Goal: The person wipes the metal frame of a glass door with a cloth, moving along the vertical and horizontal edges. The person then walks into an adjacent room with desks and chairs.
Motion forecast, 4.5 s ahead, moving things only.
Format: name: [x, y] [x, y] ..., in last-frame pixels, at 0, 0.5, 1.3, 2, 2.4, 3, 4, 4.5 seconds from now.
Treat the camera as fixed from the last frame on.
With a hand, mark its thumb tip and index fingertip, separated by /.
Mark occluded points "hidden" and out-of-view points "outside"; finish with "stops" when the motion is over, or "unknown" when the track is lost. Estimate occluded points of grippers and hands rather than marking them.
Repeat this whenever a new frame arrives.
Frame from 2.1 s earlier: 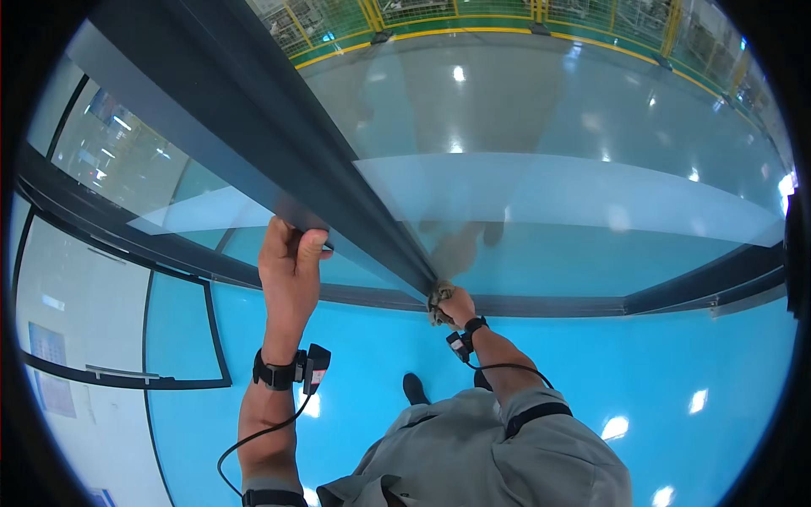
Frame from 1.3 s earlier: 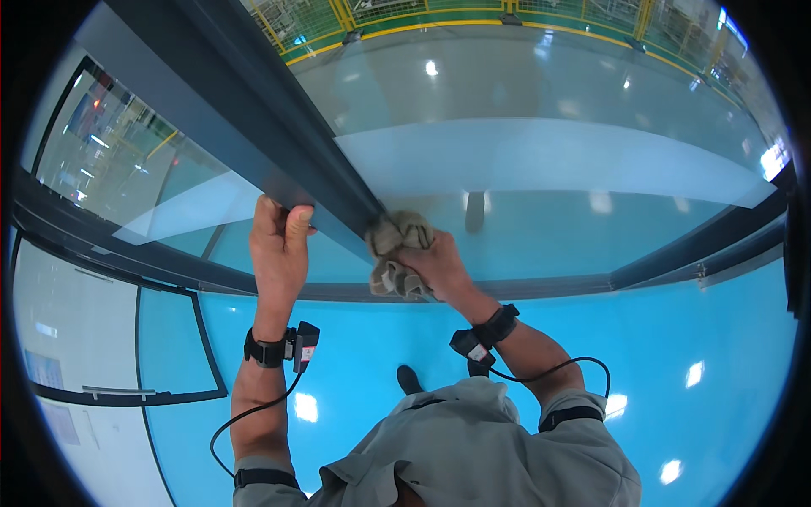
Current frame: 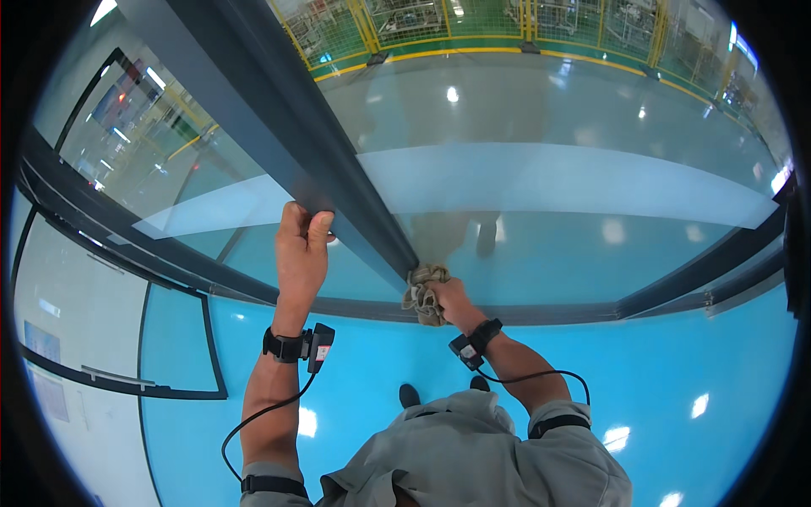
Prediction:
beige cleaning cloth: [426, 293] [404, 247] [258, 95] [388, 214] [427, 270] [356, 256] [193, 140] [219, 72]
left hand: [330, 210]/[319, 216] [340, 207]/[324, 211] [322, 212]/[317, 205] [342, 218]/[330, 203] [388, 273]/[370, 243] [380, 315]/[318, 249] [228, 165]/[197, 136] [236, 108]/[214, 71]
right hand: [423, 283]/[422, 283] [397, 251]/[397, 241] [269, 126]/[279, 50] [380, 227]/[386, 195] [420, 270]/[416, 260] [367, 263]/[358, 231] [327, 184]/[330, 116] outside

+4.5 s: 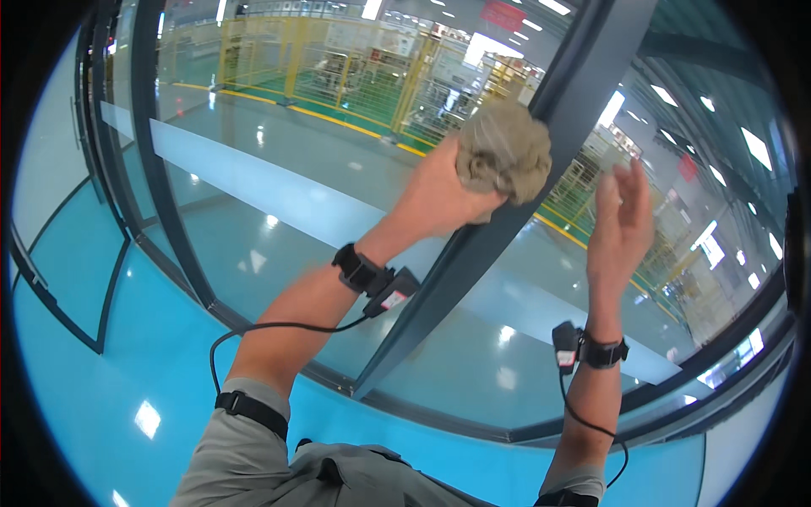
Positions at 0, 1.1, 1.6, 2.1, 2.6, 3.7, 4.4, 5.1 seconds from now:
beige cleaning cloth: [503, 156] [523, 168] [581, 87] [464, 258] [385, 352] [397, 271] [397, 275] [407, 333]
left hand: [503, 195]/[485, 140] [517, 201]/[503, 135] [572, 127]/[547, 80] [459, 281]/[460, 229] [385, 363]/[385, 338] [394, 286]/[396, 264] [396, 297]/[397, 264] [408, 348]/[408, 307]
right hand: [602, 181]/[629, 161] [593, 121]/[621, 103] [604, 133]/[623, 110] [605, 123]/[630, 107] [599, 117]/[625, 98] [564, 115]/[593, 94] [567, 112]/[600, 93] [568, 111]/[590, 93]

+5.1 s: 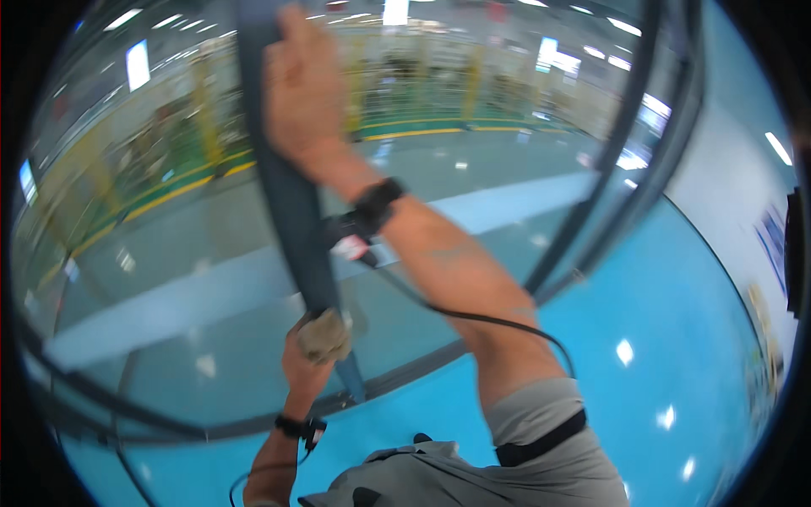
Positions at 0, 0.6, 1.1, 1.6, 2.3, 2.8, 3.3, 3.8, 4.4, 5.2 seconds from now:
beige cleaning cloth: [324, 337] [280, 206] [315, 252] [338, 355] [356, 405] [364, 389] [348, 331] [348, 362] [354, 382] [352, 383]
left hand: [337, 348]/[306, 317] [295, 236]/[248, 187] [313, 269]/[306, 227] [334, 369]/[333, 344] [364, 412]/[355, 398] [357, 386]/[364, 391] [312, 368]/[303, 359] [308, 358]/[300, 362] [295, 357]/[282, 361] [288, 355]/[265, 344]
right hand: [271, 58]/[286, 21] [295, 72]/[296, 33] [400, 292]/[391, 283] [436, 389]/[431, 388] [369, 423]/[388, 394] [354, 399]/[369, 371] [348, 357]/[358, 315] [350, 378]/[347, 356] [355, 394]/[354, 384] [354, 393]/[351, 380]

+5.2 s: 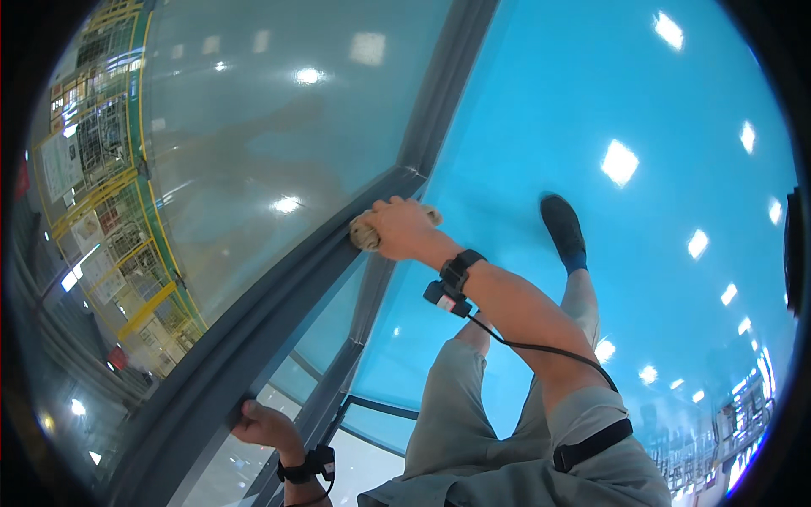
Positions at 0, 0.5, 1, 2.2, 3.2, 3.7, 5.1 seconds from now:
beige cleaning cloth: [367, 231] [416, 194] [394, 199] [413, 224] [295, 402] [282, 438] [234, 400]
left hand: [238, 400]/[224, 396] [228, 442]/[222, 436] [229, 434]/[222, 430] [226, 429]/[216, 424] [256, 432]/[260, 402] [320, 457]/[255, 400] [249, 409]/[211, 386]
right hand: [385, 244]/[363, 227] [424, 208]/[416, 191] [403, 211]/[392, 193] [413, 209]/[419, 197] [285, 407]/[279, 379] [273, 472]/[264, 413] unknown

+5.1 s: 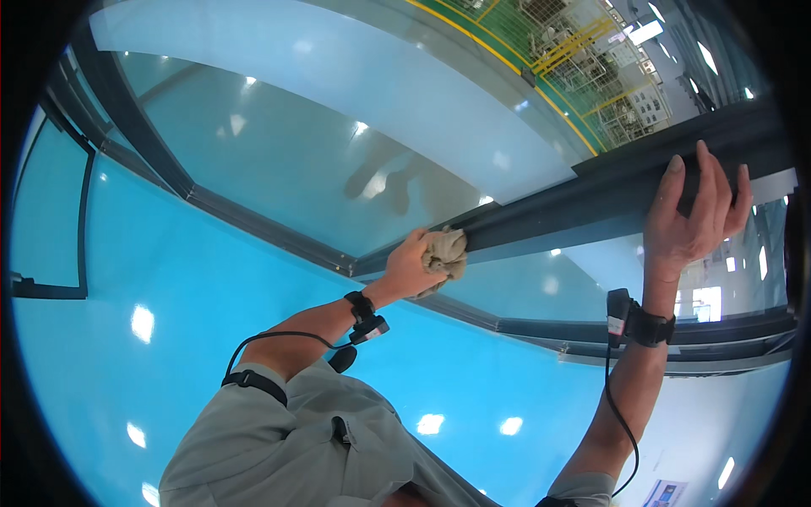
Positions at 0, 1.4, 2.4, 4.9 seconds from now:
beige cleaning cloth: [442, 257] [400, 270] [417, 265] [431, 249]
left hand: [443, 272]/[444, 235] [406, 272]/[400, 252] [418, 266]/[407, 252] [325, 386]/[334, 387]
right hand: [685, 159]/[699, 143] [709, 195]/[708, 174] [672, 202]/[681, 180] [434, 243]/[433, 242]

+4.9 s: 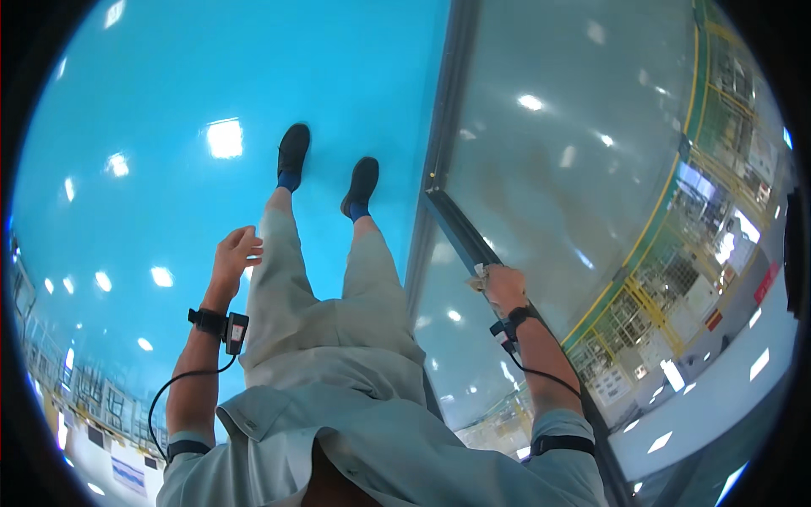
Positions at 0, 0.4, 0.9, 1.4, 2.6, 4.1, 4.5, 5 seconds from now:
beige cleaning cloth: [482, 278] [450, 237] [428, 196] [462, 239] [472, 252] [493, 282] [503, 312] [537, 374]
left hand: [252, 229]/[255, 232] [255, 276]/[256, 273] [247, 291]/[247, 292] [239, 282]/[242, 279] [244, 291]/[247, 290] [241, 298]/[246, 294] [218, 279]/[226, 272] [205, 233]/[213, 224]
right hand: [491, 280]/[491, 277] [462, 238]/[463, 236] [438, 201]/[438, 190] [470, 247]/[467, 233] [484, 257]/[482, 244] [504, 290]/[505, 277] [513, 318]/[516, 313] [537, 386]/[547, 373]

